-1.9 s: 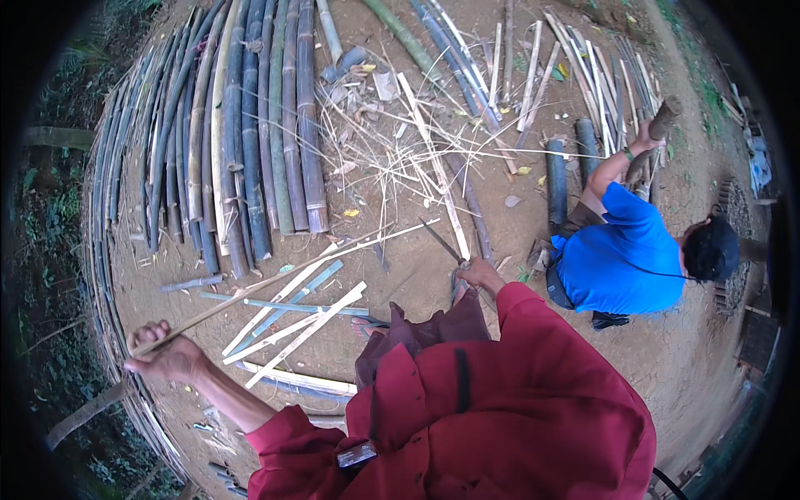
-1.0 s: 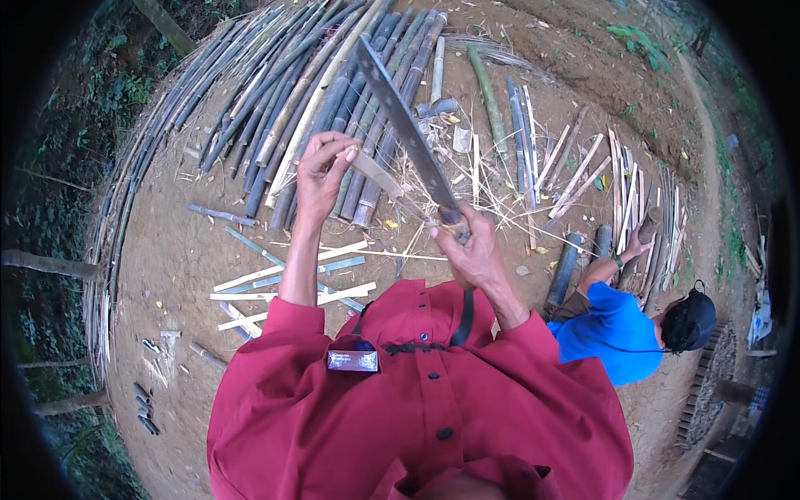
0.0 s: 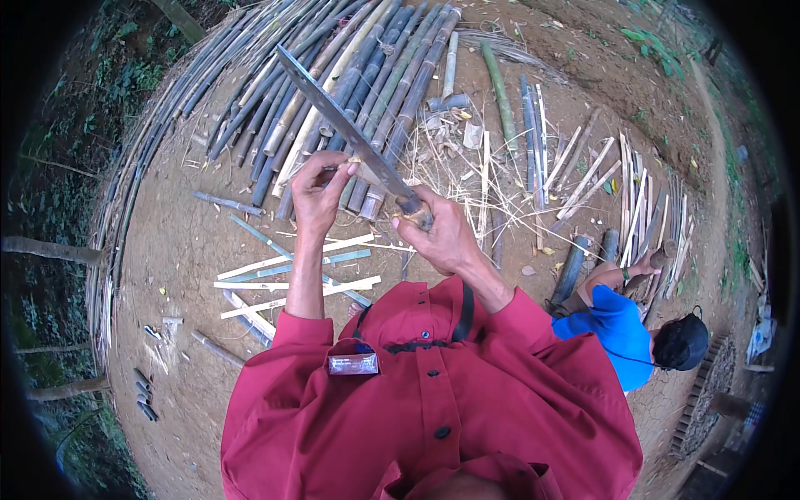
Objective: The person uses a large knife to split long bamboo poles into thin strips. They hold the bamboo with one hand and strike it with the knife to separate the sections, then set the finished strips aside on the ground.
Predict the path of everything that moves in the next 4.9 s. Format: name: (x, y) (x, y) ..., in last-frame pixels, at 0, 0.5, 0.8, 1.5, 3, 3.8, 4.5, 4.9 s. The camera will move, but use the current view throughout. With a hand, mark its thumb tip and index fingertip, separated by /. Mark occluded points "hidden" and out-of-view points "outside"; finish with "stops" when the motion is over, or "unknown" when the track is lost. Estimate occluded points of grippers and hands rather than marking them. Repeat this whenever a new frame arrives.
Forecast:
large knife with wooden handle: (360, 144) (382, 187) (379, 200) (370, 208) (413, 216) (455, 243) (447, 261) (443, 181)
long flat bamboo strip: (378, 181) (373, 193) (371, 200) (356, 201) (323, 191) (303, 216) (339, 189) (388, 161)
left hand: (353, 167)/(347, 159) (331, 178)/(328, 170) (297, 183)/(293, 176) (271, 198)/(269, 194) (189, 124)/(197, 132) (153, 144)/(156, 155) (222, 163)/(241, 160) (341, 127)/(347, 133)
right hand: (401, 224)/(407, 202) (411, 249)/(412, 233) (410, 248)/(411, 234) (405, 257)/(408, 245) (428, 240)/(430, 235) (460, 258)/(464, 256) (445, 276)/(448, 280) (444, 242)/(448, 234)

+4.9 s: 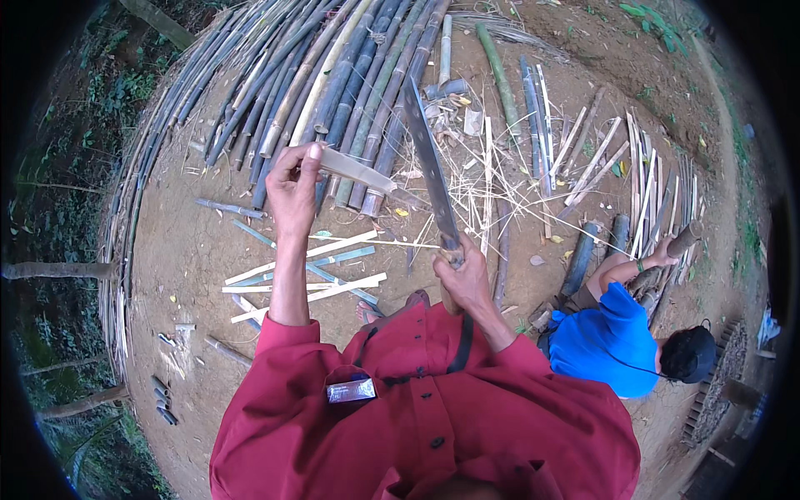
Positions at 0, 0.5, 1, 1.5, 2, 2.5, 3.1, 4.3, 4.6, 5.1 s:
large knife with wooden handle: (435, 187) (365, 165) (351, 153) (348, 149) (371, 188) (380, 190) (398, 210) (397, 214) (412, 216) (443, 228)
long flat bamboo strip: (369, 176) (396, 199) (399, 188) (404, 180) (380, 178) (380, 187) (379, 189) (328, 203) (323, 203) (312, 221)
left hand: (312, 145)/(322, 149) (350, 174)/(352, 179) (348, 166)/(352, 170) (346, 152)/(348, 163) (307, 147)/(314, 162) (285, 147)/(303, 151) (273, 157)/(290, 152) (177, 143)/(178, 154) (165, 146)/(165, 151) (140, 163)/(143, 170)
right hand: (438, 257)/(444, 245) (394, 265)/(404, 238) (394, 262)/(407, 234) (388, 247)/(401, 223) (394, 259)/(401, 246) (394, 253)/(401, 241) (410, 258)/(417, 251) (420, 247)/(422, 240) (433, 249)/(435, 242) (448, 253)/(452, 249)

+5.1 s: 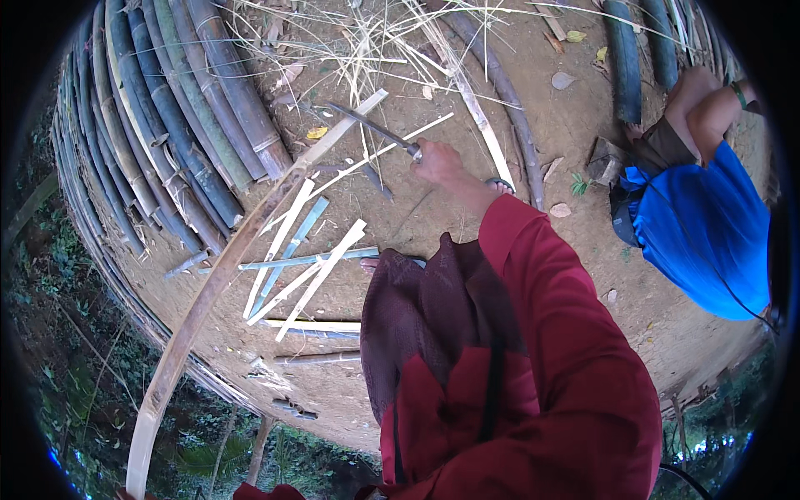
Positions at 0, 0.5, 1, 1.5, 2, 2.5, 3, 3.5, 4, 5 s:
large knife with wooden handle: (380, 130) (419, 112) (322, 190) (300, 235) (357, 157) (373, 145) (419, 106) (434, 112) (476, 203) outside
long flat bamboo strip: (222, 269) (240, 261) (195, 343) (189, 364) (236, 290) (253, 280) (242, 268) (233, 255) (213, 293) outside
left hand: outside (123, 499)/outside outside outside (127, 494)/(115, 485) (132, 486)/(124, 476) (133, 471)/(128, 461) (146, 448)/(145, 440) (155, 449)/(150, 433) outside
right hand: (415, 166)/(418, 150) (444, 140)/(451, 130) (392, 239)/(390, 213) (381, 267)/(374, 240) (414, 191)/(413, 173) (429, 164)/(423, 147) (455, 134)/(456, 121) (441, 132)/(448, 137) (481, 234)/(486, 226) outside

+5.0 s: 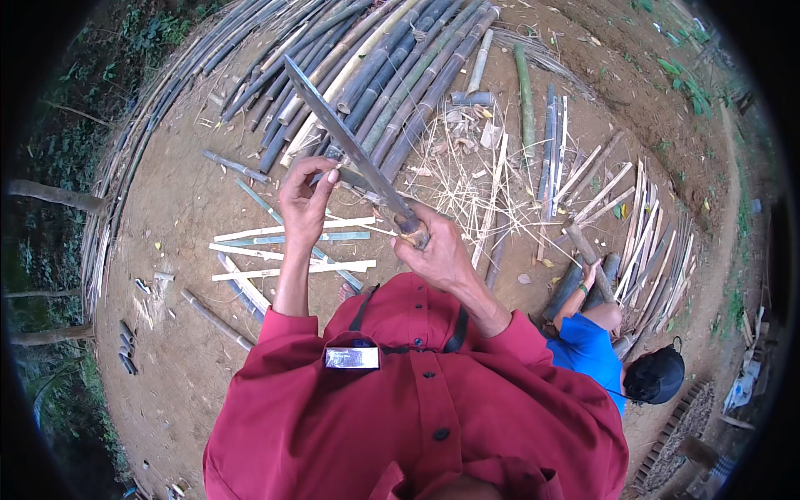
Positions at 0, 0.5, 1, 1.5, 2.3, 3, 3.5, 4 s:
large knife with wooden handle: (360, 156) (363, 163) (372, 161) (414, 197) (389, 204) (394, 201) (450, 226) (459, 233)
long flat bamboo strip: (365, 182) (374, 189) (385, 188) (373, 190) (366, 188) (377, 166) (338, 191) hidden
left hand: (335, 173)/(331, 162) (351, 177)/(350, 168) (358, 174)/(358, 164) (347, 173)/(347, 165) (281, 181)/(280, 172) (267, 122)/(284, 124) (194, 111)/(205, 121) unknown
right hand: (397, 242)/(405, 214) (407, 247)/(414, 220) (414, 250)/(423, 228) (429, 257)/(431, 242) (421, 251)/(426, 242) (423, 245)/(427, 234) (449, 246)/(453, 241) (458, 257)/(463, 257)

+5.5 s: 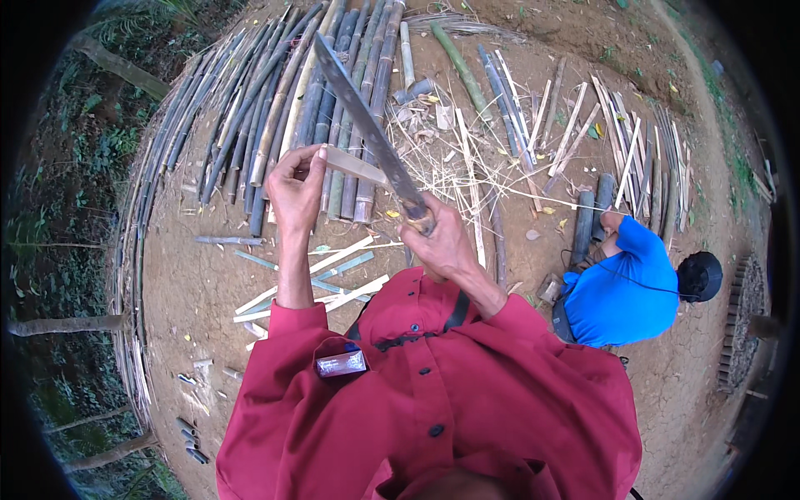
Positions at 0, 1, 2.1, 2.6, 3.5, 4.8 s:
large knife with wooden handle: (379, 144) (330, 141) (366, 195) (383, 203) (384, 196) (380, 160)
long flat bamboo strip: (362, 170) (369, 171) (354, 174) (356, 182) (374, 177) (390, 171)
left hand: (320, 155)/(317, 149) (326, 152)/(327, 152) (286, 155)/(288, 155) (277, 182)/(274, 179) (291, 186)/(288, 178) (334, 167)/(324, 156)
right hand: (406, 229)/(410, 206) (367, 226)/(376, 194) (398, 253)/(402, 240) (400, 248)/(406, 238) (413, 248)/(416, 236) (417, 229)/(421, 216)

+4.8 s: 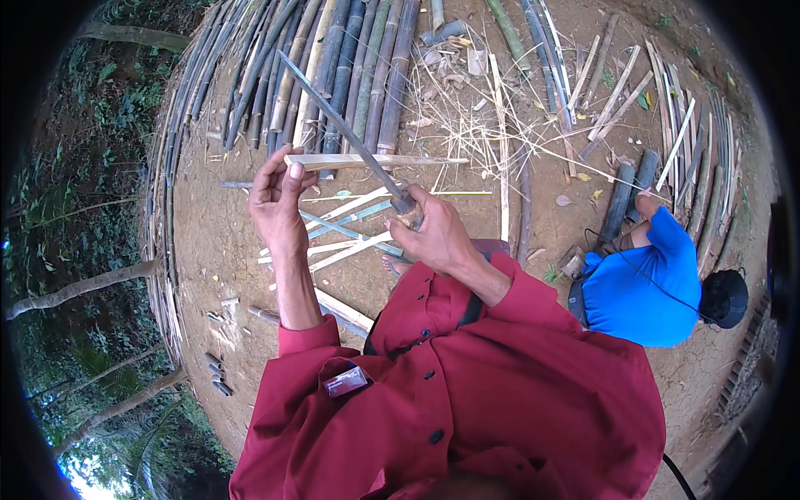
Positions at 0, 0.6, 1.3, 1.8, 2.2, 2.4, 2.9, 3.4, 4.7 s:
large knife with wooden handle: (356, 144) (349, 169) (359, 176) (444, 186) (476, 195) (497, 202) (368, 146) (392, 168) (466, 183)
long flat bamboo strip: (362, 160) (380, 163) (377, 169) (371, 165) (353, 156) (348, 158) (356, 163) (356, 171) (255, 219)
left hand: (295, 164)/(289, 149) (309, 163)/(296, 154) (291, 173)/(279, 165) (284, 163)/(276, 155) (250, 155)/(249, 149) (258, 159)/(256, 148) (291, 160)/(290, 152) (277, 171)/(275, 164) (78, 297)/(90, 280)
right hand: (392, 223)/(403, 204) (402, 240)/(405, 223) (424, 243)/(425, 223) (458, 225)/(463, 213) (488, 229)/(494, 217) (508, 246)/(514, 236) (419, 228)/(425, 204) (425, 223)/(431, 206) (481, 210)/(488, 202)

